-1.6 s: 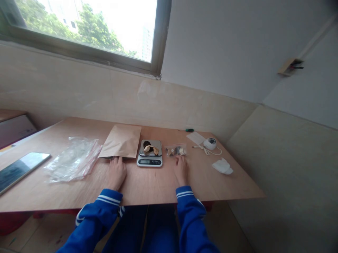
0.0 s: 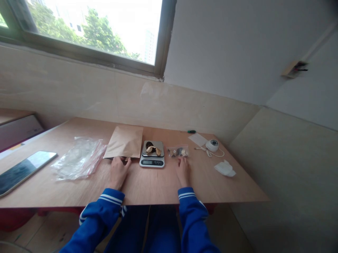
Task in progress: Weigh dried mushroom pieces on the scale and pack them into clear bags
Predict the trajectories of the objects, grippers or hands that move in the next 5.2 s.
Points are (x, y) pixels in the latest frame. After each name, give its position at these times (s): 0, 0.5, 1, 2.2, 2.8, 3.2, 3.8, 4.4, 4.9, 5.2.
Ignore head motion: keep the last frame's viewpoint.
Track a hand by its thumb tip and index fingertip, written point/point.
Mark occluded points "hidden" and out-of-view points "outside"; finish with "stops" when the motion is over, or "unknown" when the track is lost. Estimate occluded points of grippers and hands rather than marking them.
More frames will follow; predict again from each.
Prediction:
golden-brown dried mushroom piece: hidden (124, 162) (127, 160) (146, 151) stops
left hand: (129, 159)/(124, 160) (125, 164)/(120, 166) (128, 164)/(122, 165) (143, 154)/(144, 151) (138, 157)/(141, 156) (138, 161)/(140, 162) (127, 161)/(128, 160) (126, 162)/(128, 161) (91, 162)/(88, 159) (87, 162)/(88, 164)

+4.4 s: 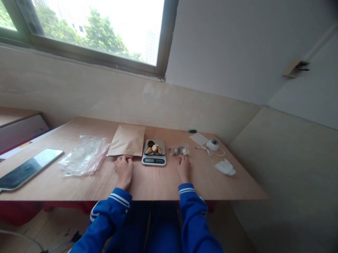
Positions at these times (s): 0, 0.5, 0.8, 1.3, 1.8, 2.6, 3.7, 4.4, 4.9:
clear zip bag: hidden hidden (88, 152) (110, 147) (138, 160) (151, 157) (144, 157) (138, 158) (139, 158)
pale cream dried mushroom piece: (155, 148) (155, 148) (155, 148) (155, 148) (155, 148) hidden (142, 144) hidden hidden
tan dried mushroom slice: (160, 150) (160, 150) (160, 150) (160, 150) (160, 150) hidden (148, 150) hidden hidden
small dark dried mushroom piece: hidden hidden hidden hidden hidden hidden hidden (151, 153) (152, 146)
left hand: (129, 160)/(131, 159) (95, 159)/(93, 156) (92, 159)/(93, 161) (108, 168)/(106, 169) (139, 182)/(141, 168) (137, 163)/(137, 163) (136, 159)/(135, 159) (129, 158)/(129, 158) (130, 158)/(130, 157)
right hand: (181, 161)/(178, 157) (181, 161)/(178, 158) (182, 162)/(179, 157) (157, 173)/(157, 165) (147, 176)/(145, 169) (169, 158)/(166, 159) (145, 146)/(142, 140) (149, 154)/(147, 150) (155, 142)/(154, 144)

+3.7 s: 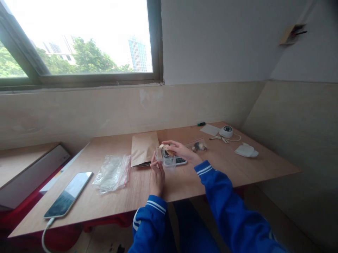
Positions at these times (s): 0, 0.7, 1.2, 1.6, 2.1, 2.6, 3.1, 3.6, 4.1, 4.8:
clear zip bag: (167, 159) (162, 162) (162, 161) (162, 163) (161, 163) (160, 163) (167, 161) (171, 169) (173, 166) (176, 167)
small dark dried mushroom piece: hidden (170, 154) (171, 147) hidden hidden hidden hidden hidden hidden hidden
left hand: (160, 163)/(159, 163) (154, 163)/(154, 163) (155, 163)/(154, 162) (154, 163)/(153, 162) (153, 162)/(153, 162) (150, 163)/(149, 162) (155, 163)/(156, 159) (161, 160)/(162, 161) (162, 162)/(161, 164) (165, 161)/(166, 163)
right hand: (167, 148)/(162, 144) (169, 156)/(166, 153) (173, 143)/(172, 145) (170, 143)/(166, 141) (169, 144)/(169, 142) (165, 157)/(167, 148) (173, 160)/(174, 153) (177, 167)/(176, 167) (183, 159)/(183, 154) (187, 160)/(187, 156)

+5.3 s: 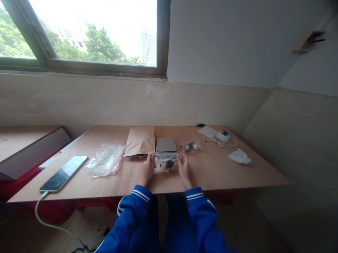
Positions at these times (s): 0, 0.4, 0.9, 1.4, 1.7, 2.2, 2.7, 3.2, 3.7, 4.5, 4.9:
right hand: (178, 157)/(178, 156) (179, 157)/(175, 157) (181, 156)/(178, 156) (183, 157)/(181, 156) (185, 157)/(184, 157) (185, 157)/(184, 157) (185, 157)/(184, 157) (184, 158)/(183, 157) (184, 158)/(184, 158) (180, 158)/(179, 157) (181, 158)/(180, 157)

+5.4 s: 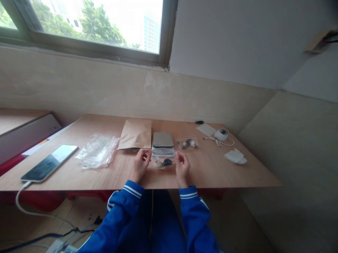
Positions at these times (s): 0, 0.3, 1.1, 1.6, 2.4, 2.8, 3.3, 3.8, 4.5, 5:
right hand: (177, 155)/(176, 153) (177, 154)/(176, 153) (174, 155)/(173, 153) (175, 155)/(174, 154) (172, 155)/(171, 154) stops

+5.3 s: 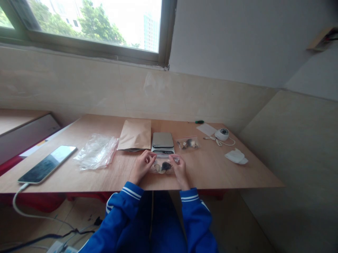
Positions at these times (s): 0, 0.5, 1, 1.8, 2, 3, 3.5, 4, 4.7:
right hand: (170, 156)/(170, 157) (170, 157)/(170, 157) (168, 157)/(168, 158) (168, 158)/(167, 158) (168, 158)/(166, 159) (166, 158)/(165, 159) (165, 160)/(164, 159) (166, 159)/(166, 161) (162, 163)/(161, 156)

